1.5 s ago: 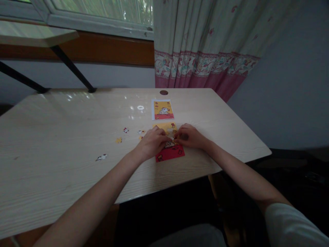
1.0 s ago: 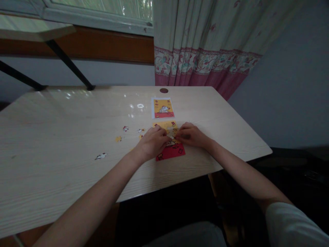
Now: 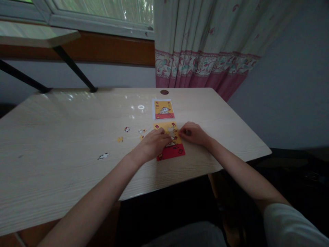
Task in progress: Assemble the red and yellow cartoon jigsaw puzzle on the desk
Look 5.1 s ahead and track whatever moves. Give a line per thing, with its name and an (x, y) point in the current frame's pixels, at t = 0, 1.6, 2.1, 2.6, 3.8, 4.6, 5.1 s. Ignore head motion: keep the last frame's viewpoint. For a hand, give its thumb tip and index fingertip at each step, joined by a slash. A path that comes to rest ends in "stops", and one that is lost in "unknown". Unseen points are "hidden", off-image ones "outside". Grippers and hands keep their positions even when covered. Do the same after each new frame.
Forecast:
long white puzzle piece: (103, 156) (104, 160) (128, 153) (166, 136) (168, 140) hidden hidden
left hand: (166, 142)/(171, 142) (99, 158)/(100, 160) (125, 154)/(123, 159) (163, 138)/(165, 136) (164, 139)/(165, 141) (132, 151)/(134, 148) (134, 152)/(137, 150)
right hand: (180, 134)/(181, 135) (179, 134)/(180, 135) (179, 134)/(180, 135) (178, 135)/(179, 136) (174, 143)/(172, 140) (181, 130)/(179, 132) (180, 131)/(179, 133)

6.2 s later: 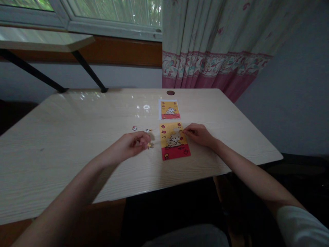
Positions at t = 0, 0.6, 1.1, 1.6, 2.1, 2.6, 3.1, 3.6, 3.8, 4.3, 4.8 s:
yellow puzzle piece with black and white marking: (150, 145) (169, 131) (169, 131) (169, 138) (168, 141) (168, 140) hidden hidden hidden hidden hidden
left hand: (148, 146)/(150, 144) (167, 131)/(165, 131) (168, 132)/(167, 128) (163, 138)/(165, 138) (162, 144)/(165, 144) (163, 145)/(164, 145) (159, 142)/(162, 142) (126, 139)/(124, 140) (126, 140)/(123, 140) (126, 140)/(125, 140) (127, 141)/(126, 139)
right hand: (184, 132)/(183, 134) (170, 133)/(168, 128) (172, 134)/(172, 131) (173, 140)/(172, 137) (172, 142)/(172, 139) (172, 142)/(172, 141) (176, 136)/(176, 137) (187, 124)/(187, 126) stops

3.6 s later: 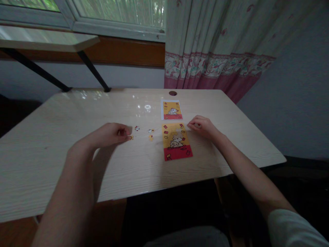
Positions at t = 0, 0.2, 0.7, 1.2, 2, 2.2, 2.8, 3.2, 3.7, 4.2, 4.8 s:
plain yellow puzzle piece: (131, 137) (130, 137) (131, 137) (132, 137) (140, 135) stops
white and red puzzle piece: (137, 128) (137, 128) (137, 128) (137, 128) (137, 128) (137, 128) (138, 125) (169, 123) (176, 128) (175, 135) (175, 136)
left hand: (129, 138)/(126, 139) (128, 140)/(125, 139) (128, 140)/(127, 139) (130, 140)/(128, 139) (140, 129)/(139, 128) (139, 129)/(137, 127) (141, 127)/(137, 126) (169, 123)/(168, 120) (175, 128)/(172, 124) (166, 136)/(169, 136) (170, 141)/(174, 142)
right hand: (189, 125)/(189, 127) (189, 125)/(188, 127) (188, 125)/(188, 127) (188, 126)/(187, 128) (188, 126)/(187, 128) (188, 126)/(187, 128) (185, 128)/(185, 130) (179, 129)/(176, 124) (177, 132)/(175, 128) (176, 138)/(176, 135) (178, 137)/(177, 136)

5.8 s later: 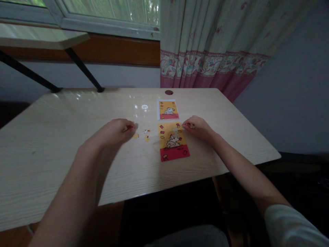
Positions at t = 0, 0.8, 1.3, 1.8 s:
white and yellow puzzle piece: (147, 131) (147, 131) (146, 130) (163, 126)
right hand: (184, 126)/(183, 127) (184, 126)/(183, 126) (182, 127)/(182, 127) (177, 128)/(175, 125)

